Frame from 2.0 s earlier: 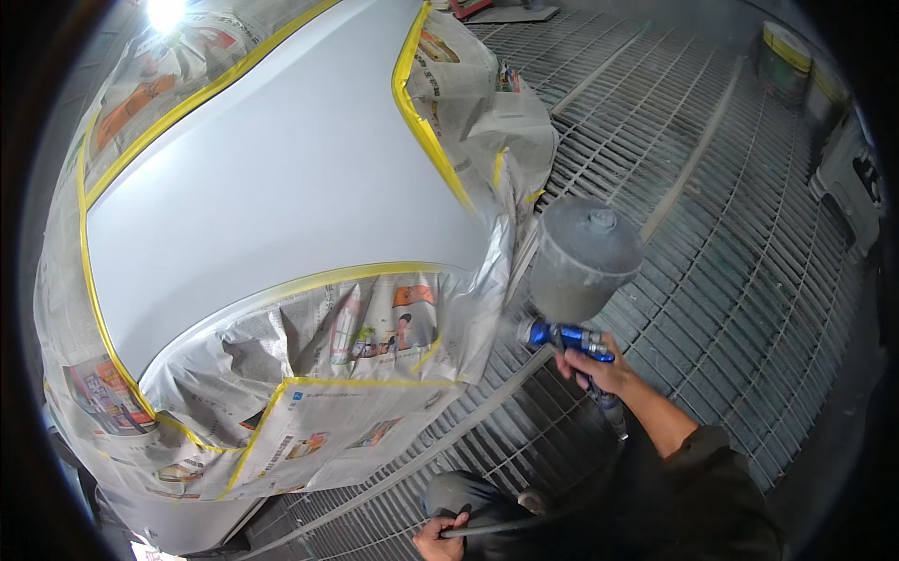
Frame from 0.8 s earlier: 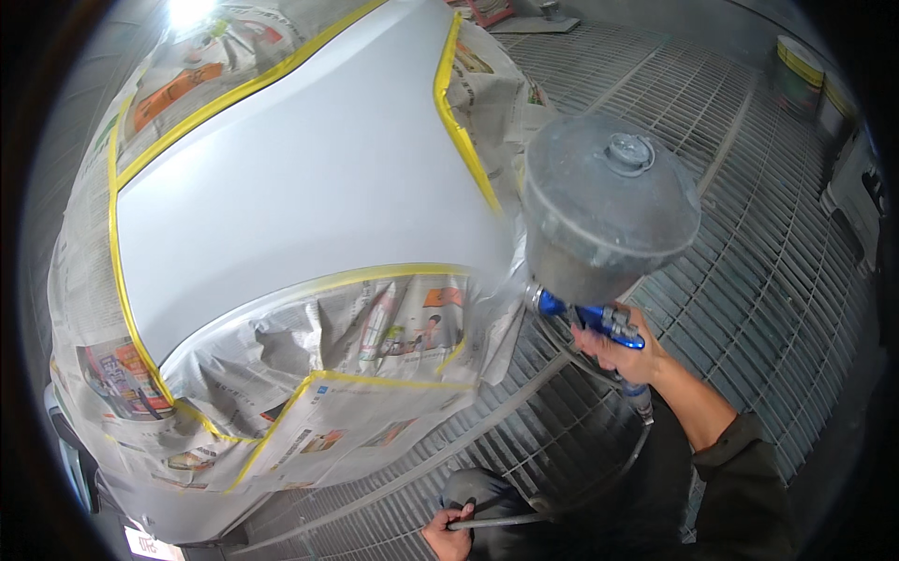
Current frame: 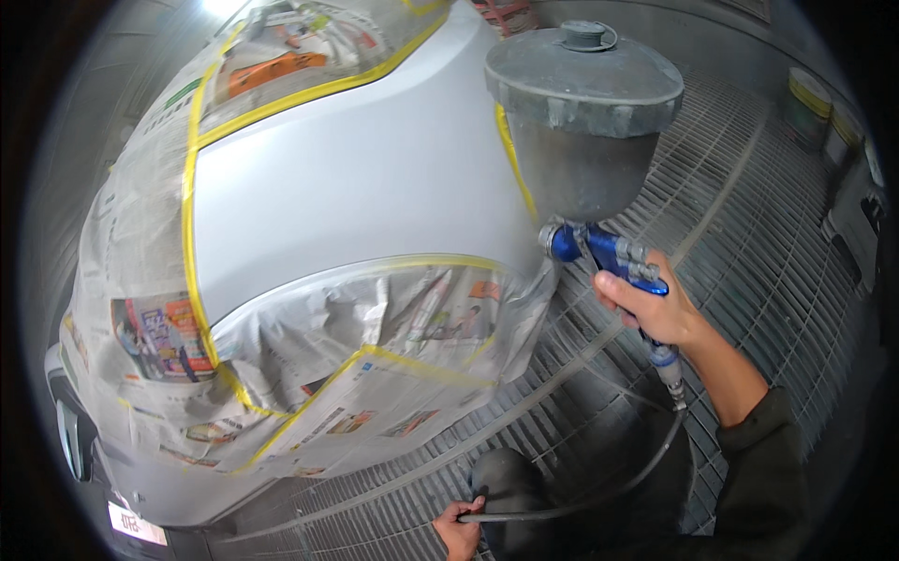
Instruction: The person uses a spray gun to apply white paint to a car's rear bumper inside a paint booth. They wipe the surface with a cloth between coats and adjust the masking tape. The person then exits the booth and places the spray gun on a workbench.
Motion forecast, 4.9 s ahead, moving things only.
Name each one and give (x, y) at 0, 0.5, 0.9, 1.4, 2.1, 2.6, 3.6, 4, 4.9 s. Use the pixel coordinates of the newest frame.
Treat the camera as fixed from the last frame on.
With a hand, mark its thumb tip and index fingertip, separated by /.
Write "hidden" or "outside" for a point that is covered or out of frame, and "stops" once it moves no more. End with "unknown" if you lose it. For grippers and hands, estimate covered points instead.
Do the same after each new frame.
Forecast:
blue spray gun with grey cup: (590, 238) (536, 237) (581, 105) (366, 350) (296, 176) (160, 277) (106, 295) (138, 47) outside
grey air hose: (576, 508) (583, 510) (589, 475) (591, 531) (607, 511) (587, 560) outside outside outside
left hand: (479, 499)/(475, 508) (475, 501)/(472, 512) (478, 499)/(475, 509) (468, 504)/(465, 512) (479, 504)/(473, 511) (447, 529)/(442, 535) outside outside outside
right hand: (598, 278)/(609, 292) (545, 287)/(565, 301) (588, 156)/(602, 170) (393, 415)/(439, 414) (332, 259)/(408, 258) (163, 353)/(216, 351) (83, 338)/(123, 287) (91, 78)/(154, 49) outside

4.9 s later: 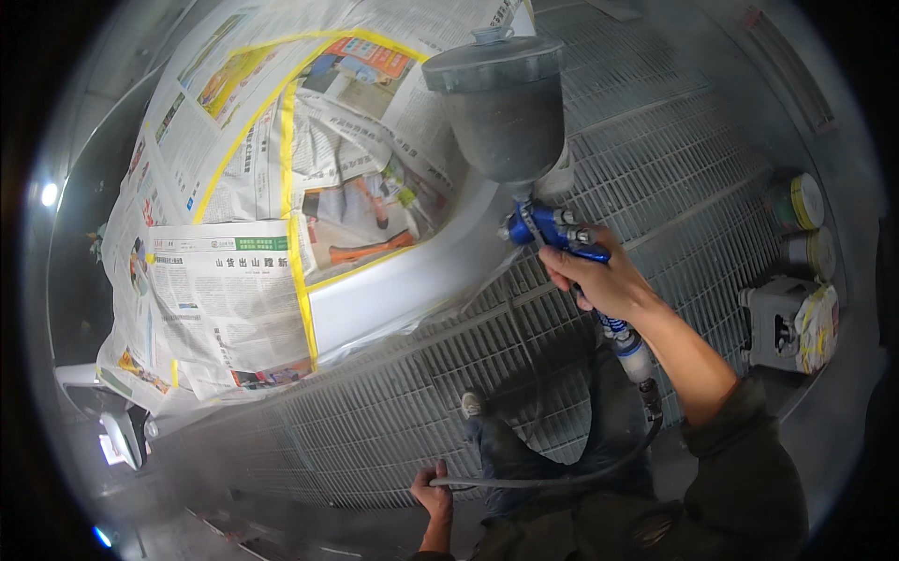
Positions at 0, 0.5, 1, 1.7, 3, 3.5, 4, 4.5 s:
blue spray gun with grey cup: (534, 217) (668, 179) (673, 131) (617, 91) (579, 18) (583, 26) (574, 181) (590, 176)
grey air hose: (548, 481) (643, 437) (678, 376) (698, 328) (675, 256) (684, 251) (670, 328) (655, 326)
left hand: (438, 463)/(441, 474) (539, 452)/(544, 464) (591, 427)/(603, 439) (634, 418)/(650, 423) (651, 348)/(658, 349) (655, 337)/(667, 342) (640, 414)/(653, 416) (626, 397)/(636, 402)
right hand: (542, 253)/(550, 267) (685, 206)/(665, 201) (692, 156)/(672, 158) (640, 109)/(622, 117) (597, 39)/(602, 47) (601, 44)/(607, 49) (605, 198)/(575, 179) (612, 196)/(585, 185)

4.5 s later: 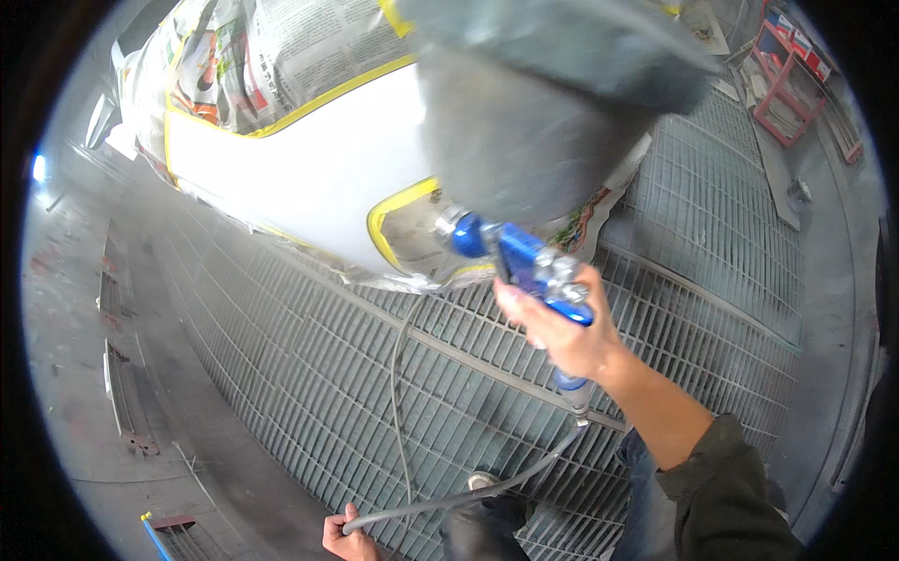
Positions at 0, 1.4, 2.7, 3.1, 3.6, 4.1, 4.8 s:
blue spray gun with grey cup: (506, 241) (691, 354) (704, 197) (727, 121) (739, 306) (746, 353) (764, 330)
grey air hose: (464, 498) (464, 525) (540, 540) (547, 478) (530, 536) outside (638, 524)
left hand: (347, 509)/(351, 524) (413, 505)/(413, 516) (396, 528)/(405, 535) (419, 516)/(424, 521) (419, 521)/(425, 526) (432, 557)/(428, 554) (594, 502)/(585, 497)
right hand: (501, 299)/(494, 250) (687, 379)/(671, 368) (717, 230)/(686, 222) (727, 152)/(715, 159) (737, 335)/(720, 317) (739, 377)/(727, 364) (760, 355)/(749, 342)

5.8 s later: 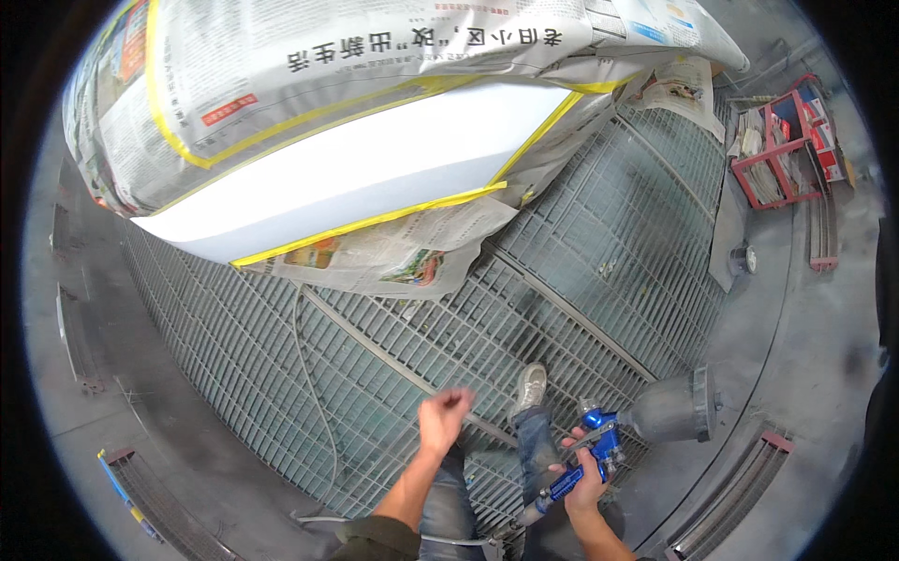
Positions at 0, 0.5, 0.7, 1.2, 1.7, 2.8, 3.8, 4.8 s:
blue spray gun with grey cup: (608, 429) (648, 388) (650, 383) (639, 385) (630, 388) (615, 398) (605, 405) (590, 352)
grey air hose: (442, 540) (531, 515) (537, 513) (527, 520) (509, 521) (480, 521) (465, 521) (346, 352)
short strip of yellow masking tape: (486, 189) (484, 191) (480, 192) (484, 195) (476, 203) (432, 219) (425, 254) (486, 306)
left hand: (468, 395)/(466, 395) (507, 190)/(512, 209) (502, 186)/(508, 205) (494, 202)/(498, 208) (480, 217)/(478, 221) (435, 252)/(434, 253) (427, 292)/(427, 295) (478, 306)/(481, 302)
right hand: (584, 450)/(589, 427) (631, 410)/(626, 393) (635, 406)/(631, 389) (626, 409)/(621, 393) (618, 412)/(612, 397) (601, 421)/(596, 406) (593, 424)/(588, 412) (574, 371)/(564, 357)

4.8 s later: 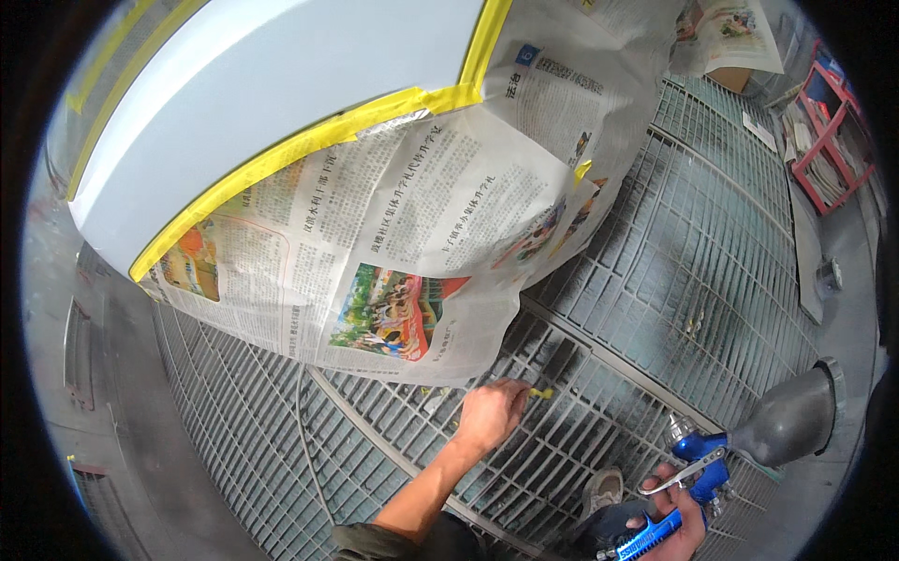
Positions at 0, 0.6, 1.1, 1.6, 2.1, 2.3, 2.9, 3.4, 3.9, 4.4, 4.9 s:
blue spray gun with grey cup: (711, 452) (685, 437) (678, 436) (675, 438) (670, 442) (671, 443) (681, 400) (673, 365) (724, 346) hidden hidden
grey air hose: (305, 449) (305, 449) (305, 449) (305, 449) (305, 449) (305, 449) (305, 449) (335, 475) outside hidden hidden
short strip of yellow masking tape: (539, 394) (543, 365) (529, 324) (487, 336) (440, 349) (469, 390) stops
left hand: (521, 395)/(526, 388) (534, 384)/(534, 375) (529, 373)/(526, 366) (534, 371)/(524, 368) (396, 328)/(388, 312) (369, 334)/(361, 320) (370, 503)/(370, 501) outside outside unknown
right hand: (683, 490)/(666, 468) (661, 474)/(638, 454) (645, 474)/(631, 452) (645, 474)/(629, 453) (637, 480)/(622, 458) (640, 481)/(623, 457) (648, 442)/(630, 422) (655, 401)/(641, 382) (710, 373)/(700, 362) unknown

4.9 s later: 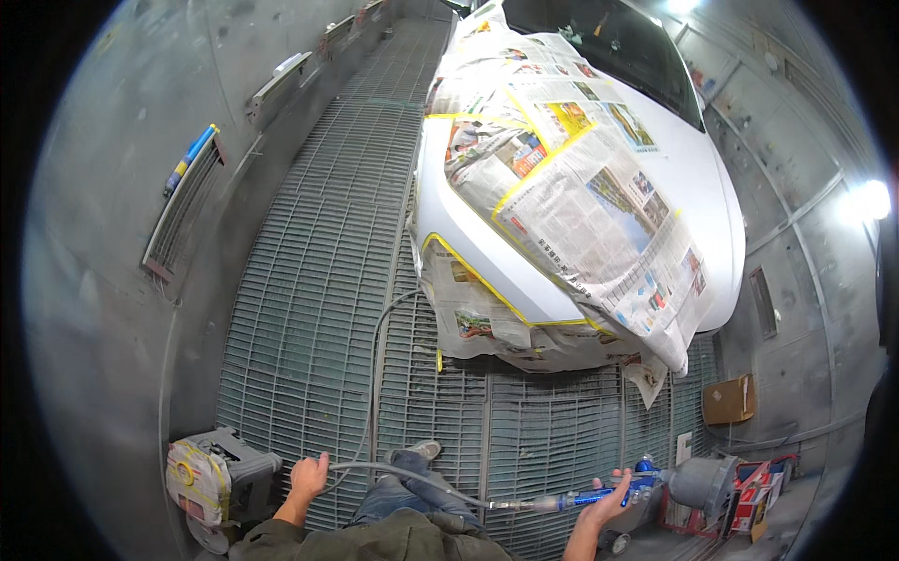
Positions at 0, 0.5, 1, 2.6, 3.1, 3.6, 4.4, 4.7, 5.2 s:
blue spray gun with grey cup: (650, 480) (565, 448) (496, 411) (427, 386) (470, 431) (652, 499) (784, 485) (793, 458) (803, 404)
grey air hose: (407, 474) (401, 526) (409, 476) hidden (331, 417) (428, 498) (613, 494) (662, 470) (719, 438)
left hand: (325, 456)/(317, 472) (340, 514)/(340, 527) (380, 482)/(375, 490) unknown
right hand: (627, 476)/(629, 470) (541, 468)/(547, 451) (481, 432)/(483, 418) (397, 404)/(396, 409) (449, 438)/(457, 433) (630, 502)/(643, 493) (778, 489)/(777, 486) (789, 459)/(787, 456) (801, 408)/(797, 404)

